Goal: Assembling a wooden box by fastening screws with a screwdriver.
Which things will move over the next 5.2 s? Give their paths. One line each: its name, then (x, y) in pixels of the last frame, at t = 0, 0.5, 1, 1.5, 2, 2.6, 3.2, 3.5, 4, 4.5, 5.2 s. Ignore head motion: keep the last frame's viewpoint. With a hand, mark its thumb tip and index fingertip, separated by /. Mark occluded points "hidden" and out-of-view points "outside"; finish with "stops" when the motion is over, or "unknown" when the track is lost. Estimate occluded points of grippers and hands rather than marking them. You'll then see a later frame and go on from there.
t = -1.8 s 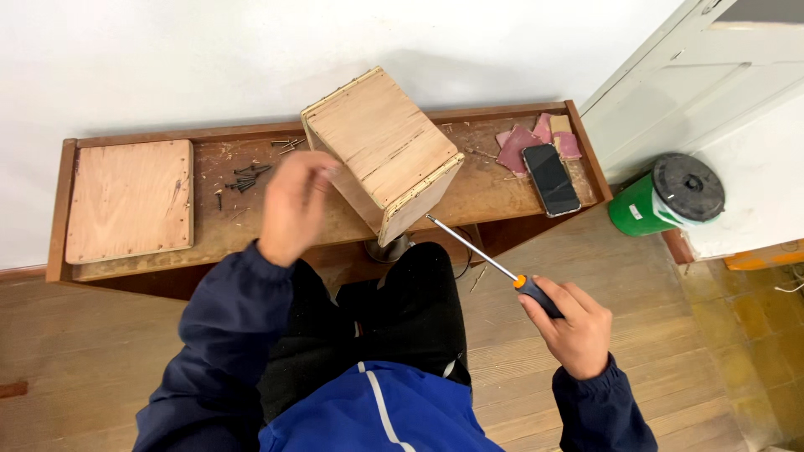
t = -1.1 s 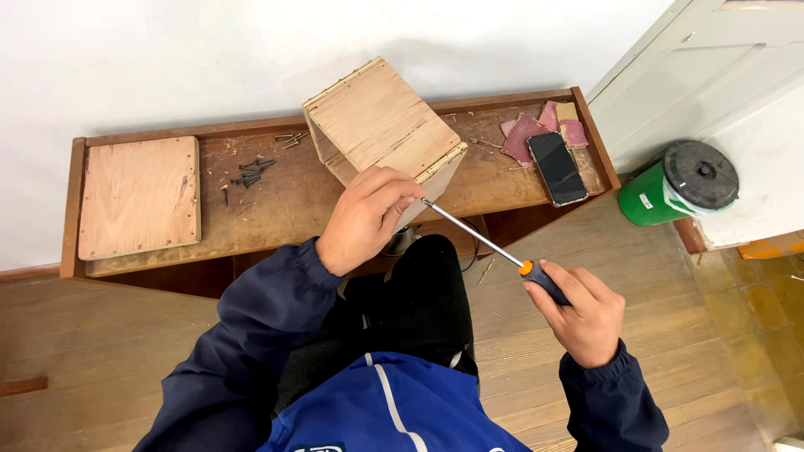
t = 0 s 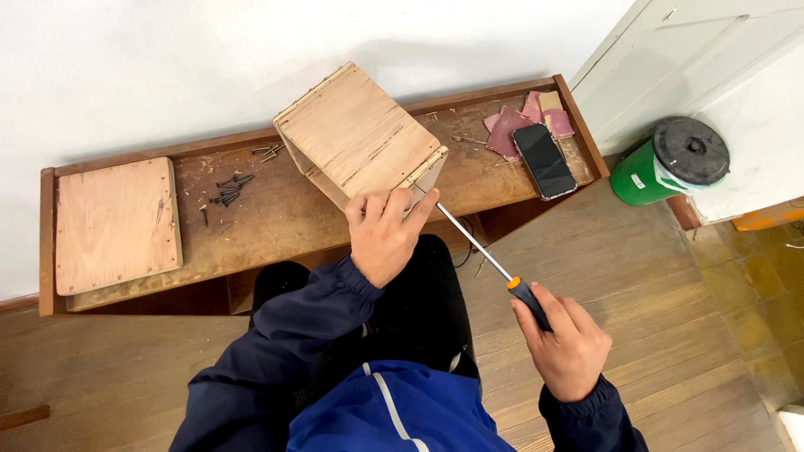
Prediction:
orange and grey screwdriver: (505, 275) (500, 260) (505, 254) (500, 254) (494, 270) (498, 264) (503, 256) (503, 257) (499, 258) stops
left hand: (406, 201)/(435, 193) (397, 211)/(375, 206) (397, 220)/(393, 224) (396, 219)/(392, 222) (402, 218)/(396, 231) (402, 217)/(390, 239) (400, 218)/(394, 234) stops
right hand: (515, 298)/(534, 288) (512, 284)/(532, 271) (547, 288)/(538, 266) (570, 302)/(559, 279) (554, 333)/(556, 303) (564, 322)/(574, 300) (571, 309)/(577, 286) (564, 310)/(578, 286) (552, 312)/(575, 285) (553, 314)/(581, 286) (557, 308)/(569, 287)

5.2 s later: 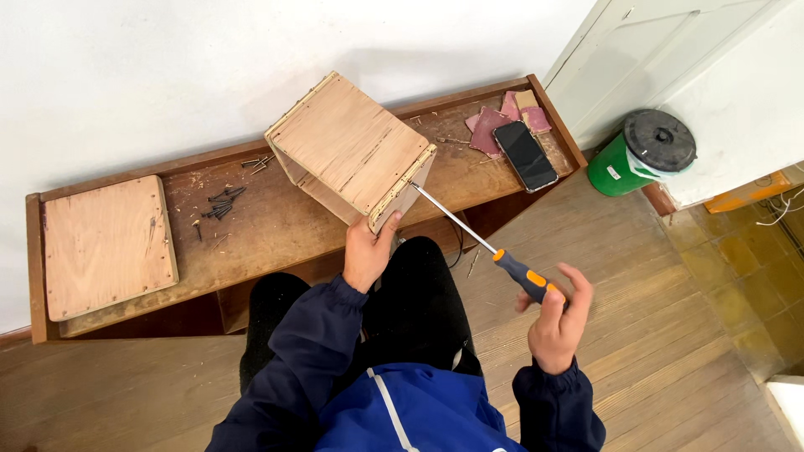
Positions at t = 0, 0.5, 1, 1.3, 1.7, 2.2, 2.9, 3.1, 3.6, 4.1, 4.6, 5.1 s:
left hand: (396, 216)/(390, 230) (395, 217)/(392, 224) (395, 216)/(389, 224) (394, 215)/(390, 222) (392, 217)/(389, 218) (393, 217)/(389, 218) (393, 218)/(389, 214) (393, 218)/(388, 215) (393, 219)/(388, 218) (392, 221)/(389, 218) (394, 218)/(389, 229) (393, 219)/(387, 229)
right hand: (552, 288)/(561, 268) (565, 288)/(572, 263) (546, 287)/(574, 267) (529, 286)/(549, 263) (538, 266)/(524, 261) (526, 258)/(503, 277) (508, 266)/(524, 246) (512, 263)/(505, 270) (513, 258)/(518, 262) (507, 267)/(517, 249) (516, 264)/(524, 249) (514, 262)/(523, 247)

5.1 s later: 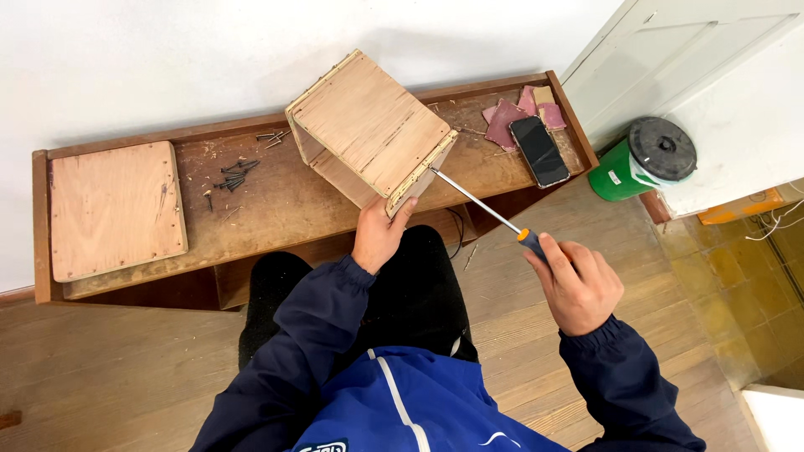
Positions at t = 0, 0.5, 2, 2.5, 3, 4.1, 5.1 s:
plywood box: (371, 134) (370, 134) (370, 146) stops
orange and grey screwdriver: (514, 229) (519, 223) (476, 248) (472, 237) (476, 235) (459, 273) (485, 289)
left hand: (410, 201)/(402, 211) (412, 201)/(404, 209) (417, 229)/(405, 218) (416, 198)/(400, 166) (279, 148)/(273, 141) (397, 226)/(402, 222) (391, 230)/(398, 226)
right hand: (531, 251)/(543, 236) (540, 243)/(545, 225) (485, 280)/(478, 266) (473, 266)/(465, 257) (463, 261)/(460, 250) (461, 291)/(464, 277) (492, 307)/(494, 290)

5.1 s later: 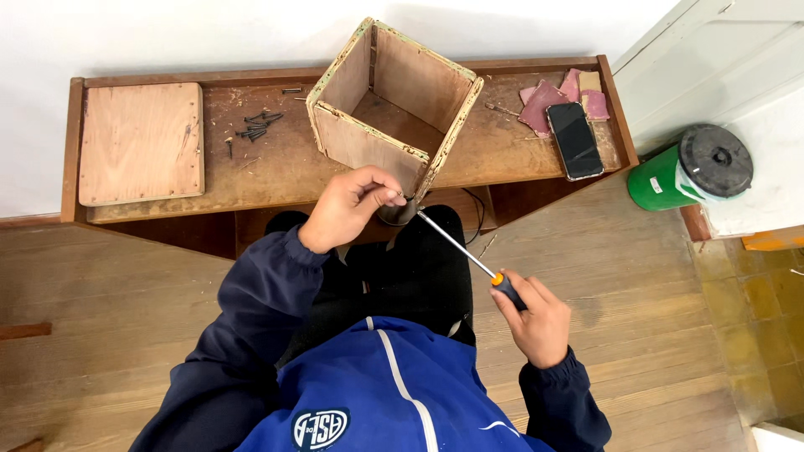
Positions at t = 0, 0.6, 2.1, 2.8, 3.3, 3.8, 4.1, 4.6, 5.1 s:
orange and grey screwdriver: (487, 271) (490, 273) (520, 248) (523, 243) (526, 238) (522, 237) (518, 236) (517, 235) (521, 228)
small metal screw: (407, 201) (413, 211) (445, 177) (442, 176) (441, 174) stops
left hand: (397, 195)/(404, 191) (413, 208)/(421, 208) (449, 187)/(461, 182) (439, 180)/(420, 150) (440, 174)/(440, 148) (436, 177)/(438, 161) stops
right hand: (492, 290)/(497, 273) (495, 291)/(502, 273) (525, 266)/(533, 254) (528, 264)/(539, 249) (537, 257)/(545, 243) (532, 257)/(539, 241) (530, 254)/(536, 237) (529, 253)/(535, 236) (539, 247)/(553, 233)

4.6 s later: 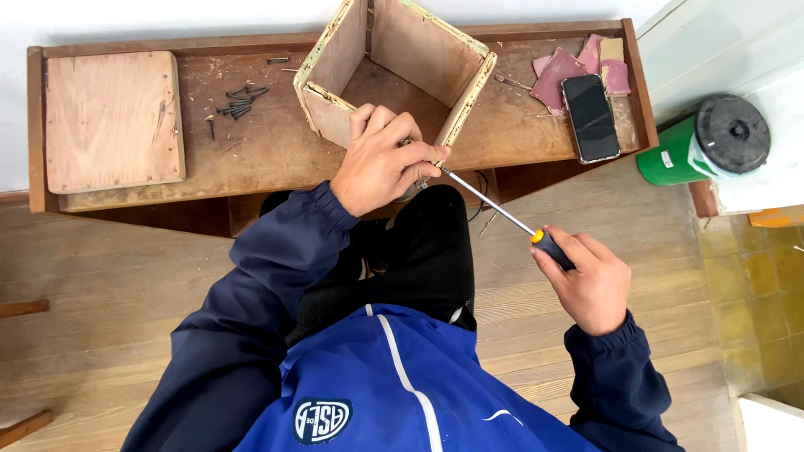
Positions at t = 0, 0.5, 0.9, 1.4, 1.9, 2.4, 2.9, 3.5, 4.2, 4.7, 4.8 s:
right hand: (540, 249)/(548, 232) (552, 244)/(569, 231) (574, 272)/(597, 246) (587, 268)/(600, 250) (611, 271)/(606, 247) (604, 267)/(617, 234) (610, 261)/(617, 237) (596, 261)/(603, 244) (590, 227)/(571, 264) (560, 249)/(574, 278) (563, 249)/(576, 278)

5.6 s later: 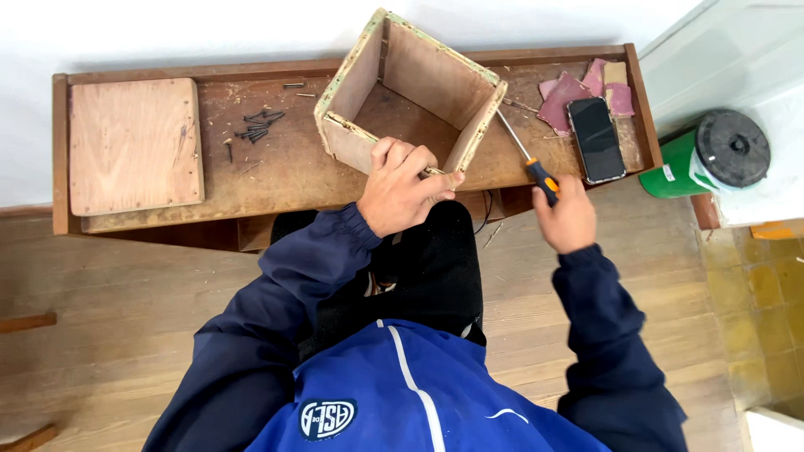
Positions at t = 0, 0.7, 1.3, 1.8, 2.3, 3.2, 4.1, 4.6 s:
plywood box: (410, 102) (401, 105) (392, 101) (395, 104) (408, 106) (408, 114) (414, 118) (413, 124)
orange and grey screwdriver: (526, 156) (499, 156) stops
small metal screw: (306, 95) (306, 95) hidden hidden hidden hidden (450, 208) (450, 209)
left hand: (456, 192)/(461, 175) (450, 197)/(455, 178) (443, 192)/(443, 177) (446, 193)/(444, 178) (401, 156)/(391, 153) (454, 202)/(455, 184) stops
right hand: (537, 193)/(554, 182) (395, 252)/(397, 252) (268, 138)/(267, 102) (287, 138)/(283, 129) (298, 161)/(293, 154) (405, 236)/(403, 229) (458, 212)/(457, 206) (455, 213)/(449, 205)

